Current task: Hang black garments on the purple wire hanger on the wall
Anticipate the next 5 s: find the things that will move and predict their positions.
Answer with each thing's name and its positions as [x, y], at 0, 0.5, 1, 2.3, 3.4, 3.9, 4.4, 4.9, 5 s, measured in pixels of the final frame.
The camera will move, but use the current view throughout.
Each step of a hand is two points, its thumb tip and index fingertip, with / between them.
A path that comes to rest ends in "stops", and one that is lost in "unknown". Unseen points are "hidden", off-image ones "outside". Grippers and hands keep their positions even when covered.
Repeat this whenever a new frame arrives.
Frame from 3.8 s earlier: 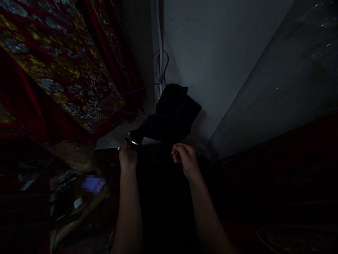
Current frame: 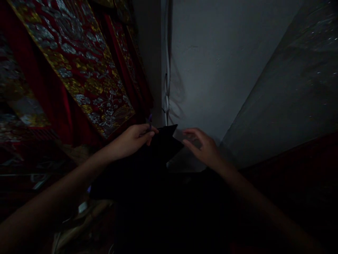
black short-sleeved dress: [145, 176] [161, 153] [168, 161] [167, 154] [164, 159] [165, 170] [162, 190] [174, 179] [172, 175]
purple wire hanger: [150, 132] [164, 99] [166, 105] stops
left hand: [157, 134]/[158, 134] [143, 97]/[141, 91] [166, 156]/[163, 158] [173, 170]/[174, 168] [129, 114]/[130, 118] [142, 145]/[144, 145] [158, 152]/[160, 152] [167, 160]/[166, 164] [166, 157]/[161, 162]
right hand: [182, 143]/[179, 136] [202, 92]/[201, 96] [213, 113]/[212, 114] [175, 110]/[175, 119] [170, 143]/[171, 149] [178, 155]/[178, 163] [166, 163]/[164, 158] [182, 122]/[177, 116] unknown

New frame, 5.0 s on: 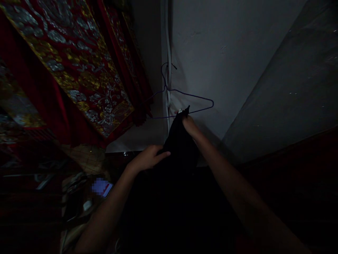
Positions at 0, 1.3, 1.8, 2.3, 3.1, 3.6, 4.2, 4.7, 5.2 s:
black short-sleeved dress: [177, 173] [174, 159] [177, 156] [174, 153] [144, 178] [174, 153] [172, 160] [165, 160] [165, 158]
purple wire hanger: [170, 101] [171, 95] [170, 96] [167, 97] [164, 121] [190, 87] [177, 98] stops
left hand: [169, 154]/[164, 159] [146, 105]/[147, 107] [141, 97]/[143, 98] [147, 98]/[146, 100] [179, 102]/[194, 120] [128, 129]/[144, 131] [155, 158]/[155, 158] unknown

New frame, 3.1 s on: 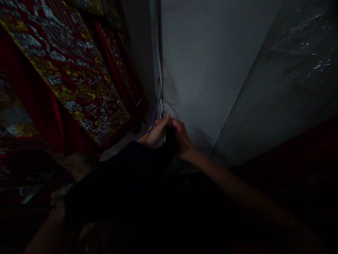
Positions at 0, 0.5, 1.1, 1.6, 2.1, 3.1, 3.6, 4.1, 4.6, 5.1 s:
black short-sleeved dress: [137, 183] [167, 158] [165, 165] [159, 165] [159, 163] [170, 161] [170, 165] [156, 168] [162, 201] [170, 189]
purple wire hanger: [153, 129] [178, 97] [167, 108] stops
left hand: [169, 111]/[183, 127] [122, 136]/[138, 137] [149, 164]/[150, 164] unknown
right hand: [167, 148]/[167, 122] [193, 117]/[201, 96] [183, 143]/[184, 141] [165, 165]/[165, 167] [167, 170]/[166, 172] [174, 114]/[174, 119] [171, 122]/[173, 125] [168, 152]/[169, 156] [168, 171]/[168, 168] [172, 142]/[172, 144]

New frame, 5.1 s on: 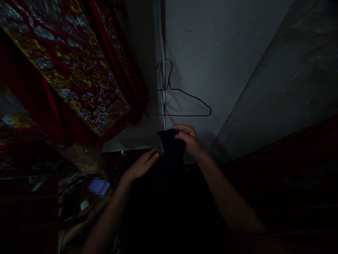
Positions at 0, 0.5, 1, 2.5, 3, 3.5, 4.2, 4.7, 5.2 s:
black short-sleeved dress: [172, 180] [182, 173] [180, 169] [174, 159] [175, 152] [171, 153] [161, 173] [165, 160] [167, 154]
purple wire hanger: [170, 101] [170, 101] [170, 101] [171, 97] [168, 93] [167, 95] [161, 116] [164, 104] [165, 99]
left hand: [159, 154]/[163, 155] [174, 149]/[175, 144] [174, 157]/[170, 161] [147, 105]/[152, 102] [158, 98]/[155, 99] [141, 99]/[141, 100] [167, 117]/[168, 121] unknown
right hand: [175, 133]/[174, 135] [181, 122]/[184, 121] [171, 112]/[169, 115] [215, 102]/[210, 100] unknown

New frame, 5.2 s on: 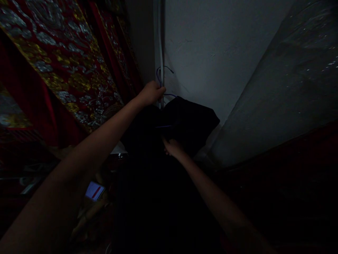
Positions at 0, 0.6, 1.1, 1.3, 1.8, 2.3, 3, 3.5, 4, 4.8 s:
black short-sleeved dress: [164, 159] [163, 155] [163, 158] [163, 159] [162, 161] [152, 167] [162, 198] [168, 176] [159, 174] [162, 163]
left hand: [164, 89]/[163, 94] [158, 166]/[157, 159] [166, 169]/[165, 171] [163, 165]/[162, 167] [163, 118]/[164, 117] [121, 128]/[123, 130] [166, 153]/[167, 152] [156, 164]/[153, 168] [135, 137]/[129, 141] [136, 108]/[140, 108]
right hand: [162, 136]/[165, 151] [164, 163]/[165, 176] [164, 140]/[164, 149] [162, 114]/[162, 125] [163, 112]/[161, 125] [158, 143]/[157, 153] [159, 164]/[158, 154] [171, 118]/[166, 114] [183, 123]/[185, 127] [199, 109]/[202, 102]

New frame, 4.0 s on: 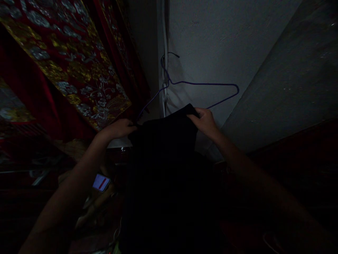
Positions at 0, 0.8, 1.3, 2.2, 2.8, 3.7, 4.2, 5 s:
black short-sleeved dress: [164, 166] [167, 155] [170, 153] [166, 146] [155, 165] [158, 154] [156, 153] [167, 147]
purple wire hanger: [172, 96] [165, 93] [165, 93] [139, 90] [169, 108] [171, 91] stops
left hand: [138, 130]/[132, 134] [138, 100]/[143, 100] [148, 93]/[150, 87] [141, 86]/[142, 92] [160, 111]/[163, 99] [139, 134]/[135, 131] [132, 150]/[118, 145] [172, 160]/[174, 162]
right hand: [187, 114]/[189, 119] [204, 100]/[207, 93] unknown

